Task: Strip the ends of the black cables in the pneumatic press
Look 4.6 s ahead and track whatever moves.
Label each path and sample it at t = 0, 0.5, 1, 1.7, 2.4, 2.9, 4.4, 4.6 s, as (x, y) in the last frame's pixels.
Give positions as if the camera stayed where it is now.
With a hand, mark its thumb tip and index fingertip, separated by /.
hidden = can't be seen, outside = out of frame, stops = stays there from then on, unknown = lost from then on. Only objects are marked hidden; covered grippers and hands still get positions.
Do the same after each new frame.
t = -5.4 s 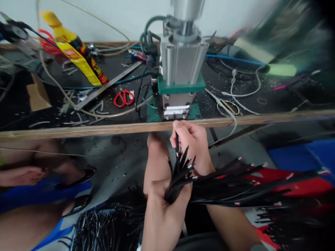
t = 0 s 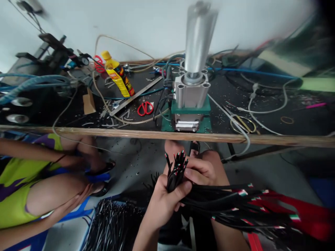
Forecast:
bundle of black cables: (178, 180) (182, 176) (183, 178) (178, 171) (176, 169) (176, 181) (161, 197) (158, 205)
left hand: (191, 183)/(181, 203) (195, 177)/(189, 192) (191, 179)/(182, 197) (191, 169)/(187, 179) (187, 168)/(185, 179) (183, 182)/(180, 188) (172, 195)/(170, 196) (175, 206)/(171, 210)
right hand: (182, 168)/(181, 180) (188, 139)/(188, 150) (179, 131)/(178, 142) (178, 124)/(180, 138) (176, 123)/(180, 138) (180, 130)/(179, 144) unknown

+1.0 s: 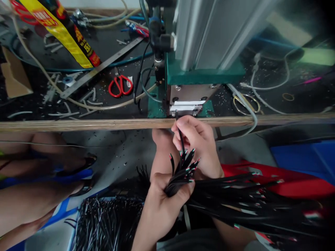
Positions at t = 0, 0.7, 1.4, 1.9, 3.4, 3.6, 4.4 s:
bundle of black cables: (182, 178) (177, 174) (175, 172) (173, 181) (156, 218) (153, 230) (151, 224)
left hand: (193, 180)/(183, 202) (196, 171)/(190, 183) (191, 170)/(188, 183) (182, 183)/(178, 187) (175, 218)/(168, 207) (182, 237)/(170, 222) (179, 227)/(171, 216)
right hand: (176, 118)/(175, 133) (173, 106)/(177, 127) (170, 105)/(177, 127) (178, 116)/(177, 137) unknown

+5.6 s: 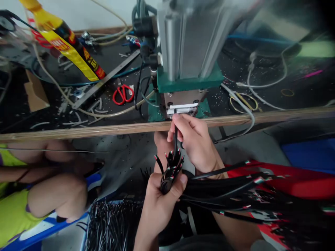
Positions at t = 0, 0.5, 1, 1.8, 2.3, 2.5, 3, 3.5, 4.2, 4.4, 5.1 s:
bundle of black cables: (172, 176) (171, 175) (170, 175) (165, 176) (163, 193) (153, 196) (153, 207) (154, 202) (170, 182) (174, 178) (174, 175)
left hand: (186, 174)/(176, 201) (181, 175)/(176, 185) (185, 172)/(180, 188) (182, 174)/(180, 188) (181, 188)/(177, 191) (174, 193)/(172, 191) (169, 204)/(169, 201) (173, 200)/(163, 172) (189, 184)/(184, 195) (191, 179)/(180, 202) (186, 173)/(182, 186)
right hand: (171, 112)/(173, 135) (172, 110)/(174, 131) (171, 110)/(175, 131) (170, 111)/(174, 132) (199, 141)/(188, 168) (235, 191)/(209, 206) (257, 233)/(219, 235) (169, 219)/(169, 211) (183, 133)/(181, 151) (177, 122)/(180, 142) (173, 111)/(178, 132)

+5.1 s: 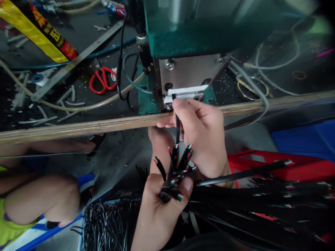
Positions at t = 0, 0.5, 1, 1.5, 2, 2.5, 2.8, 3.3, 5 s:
bundle of black cables: (175, 181) (174, 180) (172, 178) (163, 186) (154, 187) (159, 194) (159, 189) (155, 186) (164, 169)
left hand: (192, 179)/(185, 193) (186, 178)/(180, 194) (183, 181)/(177, 190) (180, 185)/(173, 186) (167, 190)/(164, 184) (185, 186)/(172, 174) (185, 188)/(174, 181) (173, 183)/(165, 177) (186, 164)/(181, 184)
right hand: (172, 98)/(180, 127) (171, 96)/(181, 127) (169, 93)/(173, 124) (195, 122)/(179, 147) (275, 236)/(227, 208) (163, 193)/(164, 180) (167, 181)/(169, 178) (164, 165)/(174, 174) (168, 98)/(179, 131)

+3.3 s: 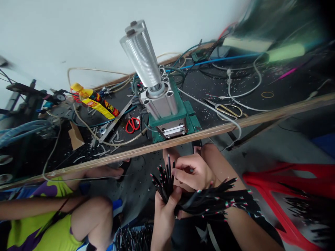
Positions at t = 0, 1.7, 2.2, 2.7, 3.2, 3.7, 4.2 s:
bundle of black cables: (167, 190) (171, 177) (171, 178) (171, 177) (169, 189) (170, 194) (169, 194)
left hand: (177, 185)/(176, 186) (182, 171)/(184, 188) (180, 174)/(182, 184) (180, 175)/(181, 183) (180, 184)/(181, 192) (180, 193)/(182, 192) (181, 189)/(184, 195)
right hand: (169, 172)/(178, 180) (167, 133)/(173, 151) (168, 134)/(174, 149) unknown

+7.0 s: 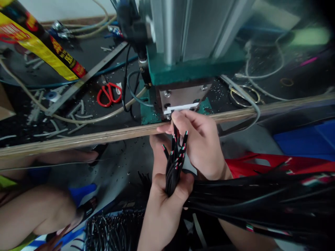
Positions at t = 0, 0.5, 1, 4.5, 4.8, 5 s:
bundle of black cables: (170, 188) (166, 195) (161, 207) (165, 193) (167, 198) (166, 194)
right hand: (168, 111)/(175, 136) (207, 148)/(192, 173) (258, 192)/(215, 209) unknown

